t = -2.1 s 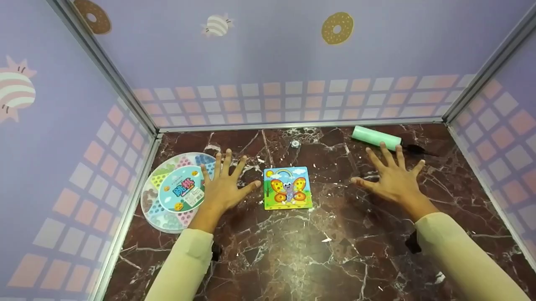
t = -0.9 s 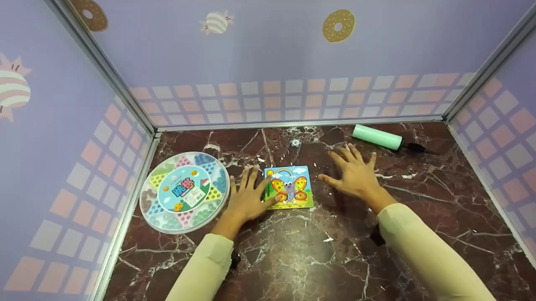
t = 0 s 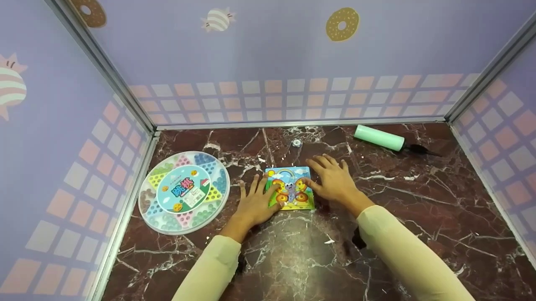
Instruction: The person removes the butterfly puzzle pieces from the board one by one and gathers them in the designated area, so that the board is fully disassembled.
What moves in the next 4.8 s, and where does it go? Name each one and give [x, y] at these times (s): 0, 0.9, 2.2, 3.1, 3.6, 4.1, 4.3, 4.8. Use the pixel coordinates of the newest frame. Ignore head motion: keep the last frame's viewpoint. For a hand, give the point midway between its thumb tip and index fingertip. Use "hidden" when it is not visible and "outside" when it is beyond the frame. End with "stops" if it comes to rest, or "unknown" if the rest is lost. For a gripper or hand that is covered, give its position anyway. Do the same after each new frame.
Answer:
right hand: [302, 166] [279, 179] [273, 172] stops

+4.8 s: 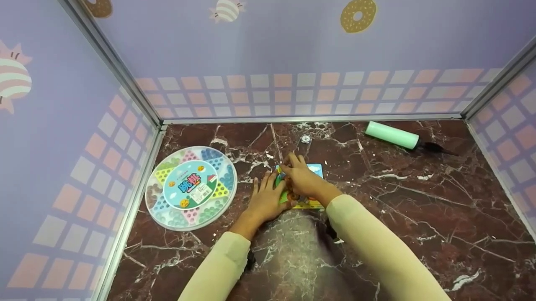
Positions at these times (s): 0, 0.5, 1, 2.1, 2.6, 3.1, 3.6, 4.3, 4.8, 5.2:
puzzle piece with yellow sun: [281, 172] [280, 172] [282, 172] [284, 174] [292, 171] [316, 168] [339, 170] [343, 170] stops
right hand: [279, 168] [278, 170] [280, 170] [278, 173] [288, 173] [311, 171] [334, 170] [338, 170] [334, 169] [321, 170]

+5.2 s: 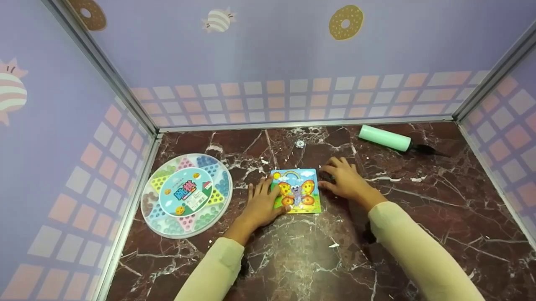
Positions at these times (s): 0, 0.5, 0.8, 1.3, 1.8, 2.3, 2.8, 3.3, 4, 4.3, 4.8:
blue puzzle piece with rainbow: [294, 176] [294, 176] [294, 176] [294, 176] [291, 176] [291, 176] [292, 176] [291, 176] [290, 176] [294, 176] [308, 173]
right hand: [315, 174] [297, 177] [292, 177] [286, 175] [286, 174] [287, 174] [286, 173] [286, 173] [285, 175] [287, 173] [304, 175]

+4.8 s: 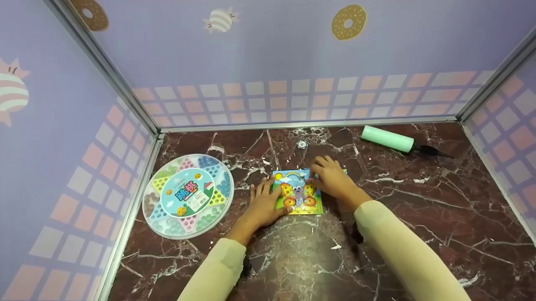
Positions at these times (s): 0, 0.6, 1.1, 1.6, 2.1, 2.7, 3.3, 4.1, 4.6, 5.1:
blue puzzle piece with rainbow: [310, 174] [325, 171] [338, 172] [355, 172] stops
right hand: [306, 176] [325, 174] [335, 169] [348, 170] [351, 171] [349, 171] [348, 170] [315, 175] [305, 175] [304, 175]

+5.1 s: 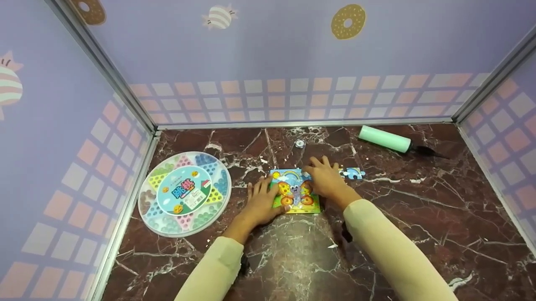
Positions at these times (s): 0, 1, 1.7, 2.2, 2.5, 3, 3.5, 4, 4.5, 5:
puzzle piece with cloud and wing tip: [307, 176] [304, 176] [305, 176] [304, 177] [304, 177] [305, 177] [307, 177] [308, 178] [322, 175] [346, 173]
right hand: [301, 174] [300, 171] [302, 175] [301, 176] [301, 176] [298, 176] [299, 176] [304, 181] [320, 179] [342, 174]

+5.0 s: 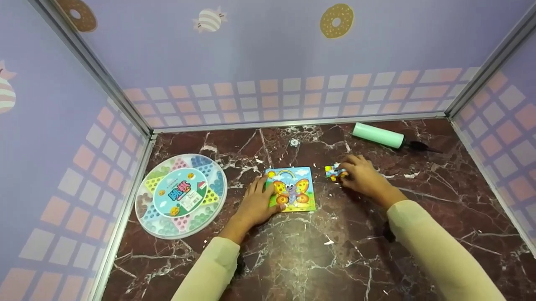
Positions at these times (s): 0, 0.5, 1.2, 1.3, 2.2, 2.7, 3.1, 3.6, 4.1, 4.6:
puzzle piece with cloud and wing tip: [340, 170] [361, 170] [363, 169] [363, 170] [363, 168] [364, 168] stops
right hand: [337, 171] [354, 168] [362, 173] [361, 173] [363, 172] [363, 171] [362, 168] [347, 164] [325, 168] [300, 179]

